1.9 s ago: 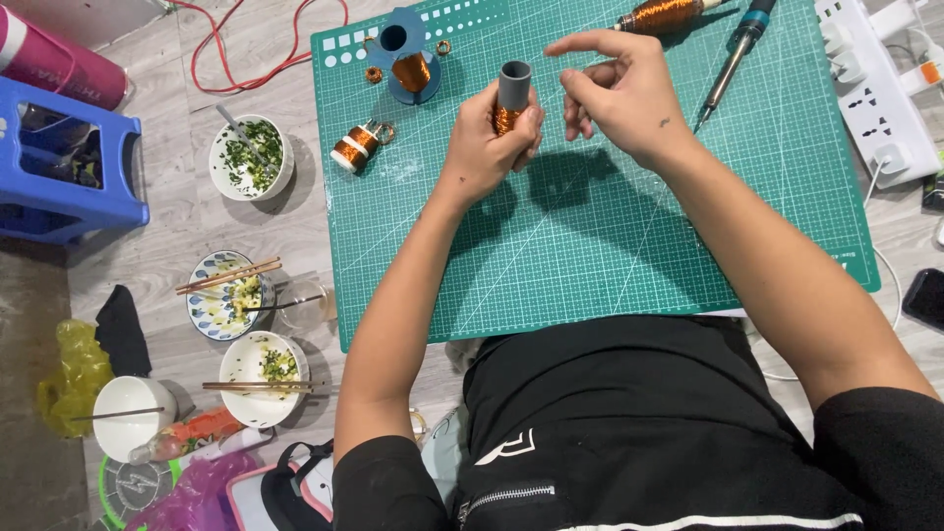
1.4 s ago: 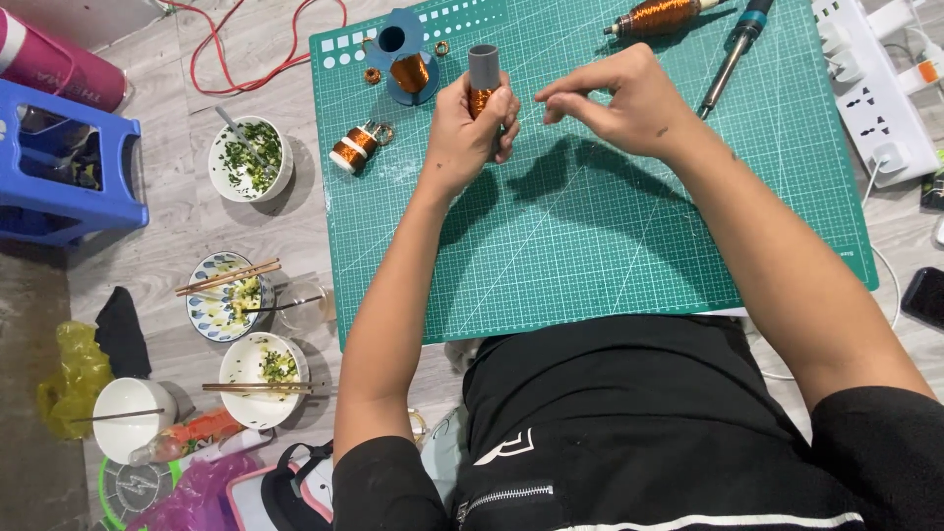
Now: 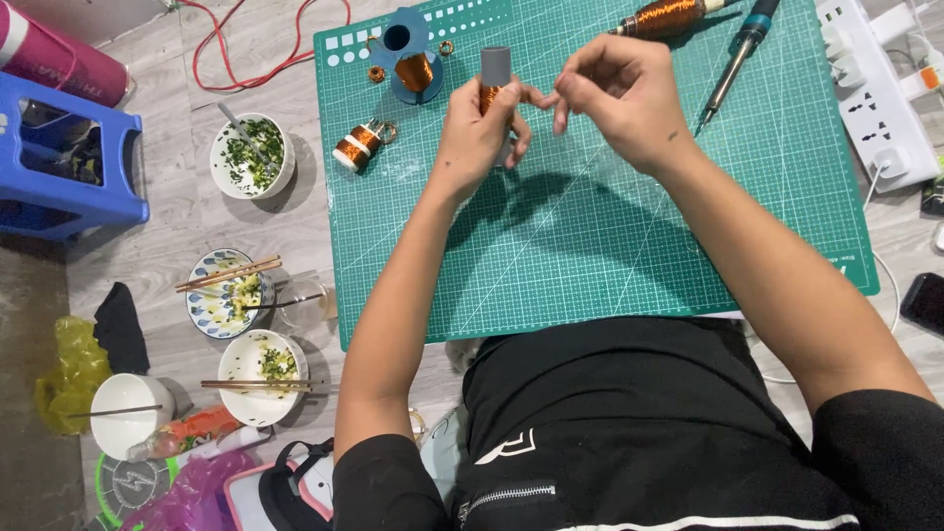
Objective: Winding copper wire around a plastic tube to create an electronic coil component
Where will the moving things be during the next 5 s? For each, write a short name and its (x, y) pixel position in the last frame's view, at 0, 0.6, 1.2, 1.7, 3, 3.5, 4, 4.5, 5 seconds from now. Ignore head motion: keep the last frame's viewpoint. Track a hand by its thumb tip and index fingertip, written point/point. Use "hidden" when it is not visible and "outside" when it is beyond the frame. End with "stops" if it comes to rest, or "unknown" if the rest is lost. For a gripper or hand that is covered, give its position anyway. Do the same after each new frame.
grey plastic tube wound with copper wire: (494, 97) (389, 86) (227, 100) (281, 131) (541, 116) (497, 107) (507, 104) (545, 139) (537, 102)
left hand: (519, 82)/(529, 94) (410, 79)/(416, 89) (220, 74)/(237, 86) (301, 123)/(307, 130) (578, 119)/(582, 104) (529, 103)/(521, 116) (528, 129)/(517, 88) (554, 164)/(547, 121) (545, 119)/(528, 90)
right hand: (558, 86)/(561, 87) (527, 153)/(519, 164) (671, 109)/(657, 130) (738, 125)/(723, 143) (589, 128)/(588, 125) (567, 139)/(544, 132) (582, 134)/(568, 133) (610, 113)/(584, 109) (587, 130)/(582, 122)

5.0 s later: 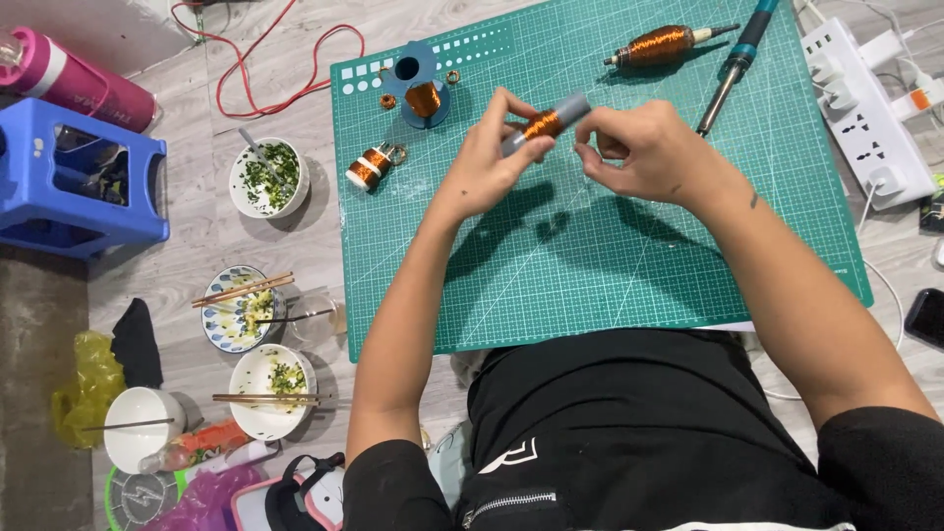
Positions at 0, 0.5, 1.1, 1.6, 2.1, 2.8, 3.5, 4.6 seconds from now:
grey plastic tube wound with copper wire: (543, 127) (554, 180) (549, 175) (543, 129) (550, 175) (549, 193) (539, 162) (544, 123)
left hand: (550, 142)/(535, 116) (558, 197)/(550, 170) (549, 190)/(568, 159) (548, 139)/(545, 108) (554, 188)/(557, 164) (552, 209)/(545, 180) (544, 172)/(547, 144) (554, 136)/(557, 96)
right hand: (590, 153)/(585, 146) (579, 147)/(579, 143) (580, 149)/(575, 140) (578, 153)/(579, 148) (578, 154)/(578, 152) (572, 159)/(572, 157) (574, 168)/(564, 153) (571, 152)/(569, 143)

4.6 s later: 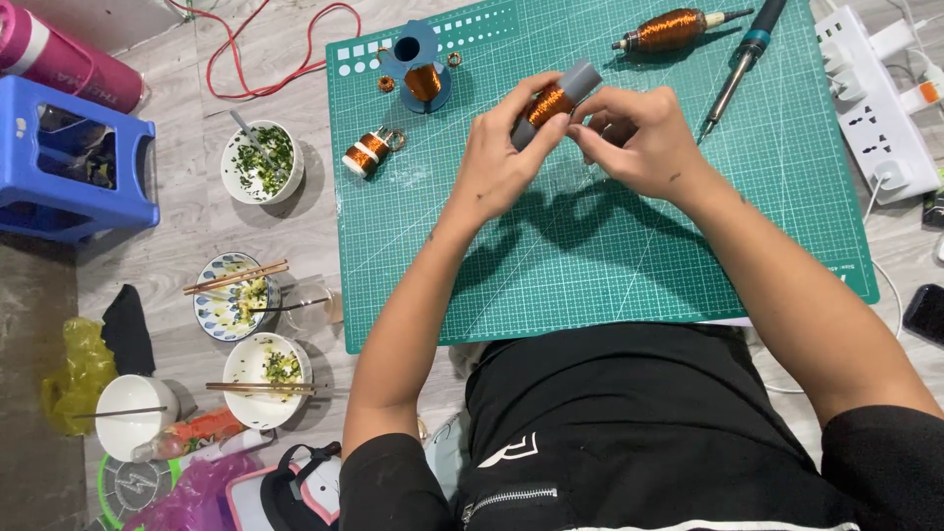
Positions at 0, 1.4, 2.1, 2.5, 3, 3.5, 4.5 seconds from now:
grey plastic tube wound with copper wire: (550, 106) (534, 105) (404, 65) (335, 63) (64, 151) (141, 142) (530, 69)
left hand: (561, 120)/(564, 77) (555, 105)/(562, 84) (406, 47)/(424, 38) (318, 45)/(339, 34) (8, 154)/(42, 130) (114, 146)/(154, 116) (560, 73)/(563, 44)
right hand: (577, 137)/(576, 128) (581, 125)/(576, 85) (630, 76)/(615, 75) outside outside (848, 41)/(832, 43) (566, 99)/(562, 60)

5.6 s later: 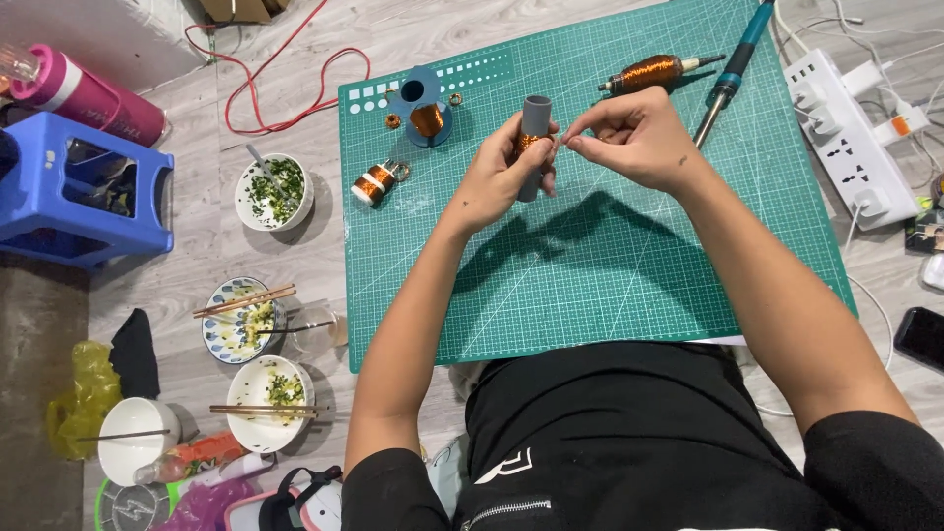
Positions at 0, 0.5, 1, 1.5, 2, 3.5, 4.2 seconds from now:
grey plastic tube wound with copper wire: (533, 148) (524, 146) (515, 148) (517, 144) (515, 145) (512, 147) (494, 150)
left hand: (550, 144)/(560, 130) (549, 142)/(556, 120) (541, 141)/(539, 129) (543, 135)/(538, 122) (544, 136)/(538, 121) (537, 137)/(534, 133) (525, 156)/(518, 137)
right hand: (573, 145)/(570, 138) (574, 142)/(577, 134) (578, 138)/(578, 130) (567, 135)/(568, 136) (560, 142)/(563, 140) (559, 150)/(550, 147) (570, 138)/(563, 128)

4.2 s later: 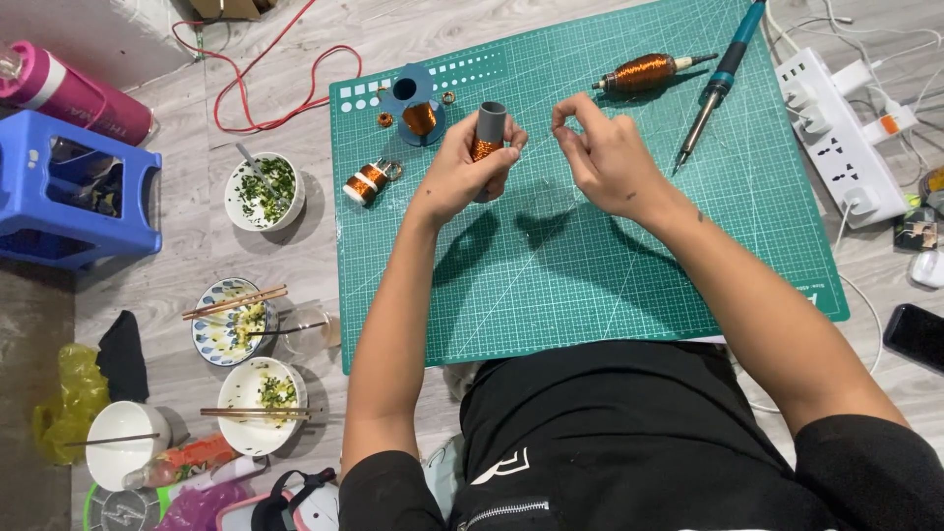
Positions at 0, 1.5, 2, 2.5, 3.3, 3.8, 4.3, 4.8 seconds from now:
grey plastic tube wound with copper wire: (487, 149) (480, 139) (500, 155) (508, 158) (496, 144) (519, 157) (551, 163) (530, 122)
left hand: (518, 155)/(510, 136) (509, 138)/(501, 130) (522, 169)/(525, 158) (525, 178)/(532, 163) (527, 135)/(522, 137) (534, 133)/(538, 121) (534, 179)/(517, 138) (527, 137)/(500, 110)
right hand: (563, 136)/(556, 126) (569, 123)/(556, 118) (545, 173)/(541, 162) (543, 160)/(539, 166) (549, 144)/(533, 145) (559, 141)/(552, 138) (546, 170)/(538, 145) (548, 155)/(539, 167)

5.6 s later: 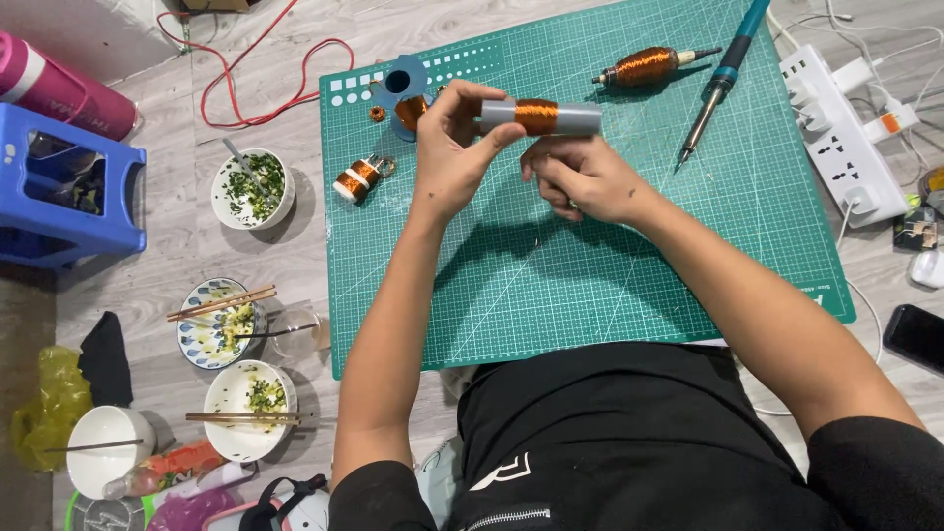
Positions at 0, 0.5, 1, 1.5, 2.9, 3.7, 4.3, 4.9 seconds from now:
grey plastic tube wound with copper wire: (537, 117) (526, 126) (522, 122) (503, 137) (485, 124) (486, 124) (470, 120) (465, 118)
left hand: (527, 134)/(503, 101) (530, 136)/(527, 75) (523, 114)/(532, 67) (537, 137)/(531, 128) (513, 113)/(517, 113) (516, 115)/(513, 115) (500, 107)/(500, 110) (495, 106)/(494, 109)
right hand: (536, 163)/(529, 182) (553, 130)/(540, 131) (552, 128)/(539, 129) (548, 137)/(540, 143) (550, 142)/(557, 141) (615, 70)/(614, 82) (613, 90)/(611, 65) (610, 96)/(599, 82)

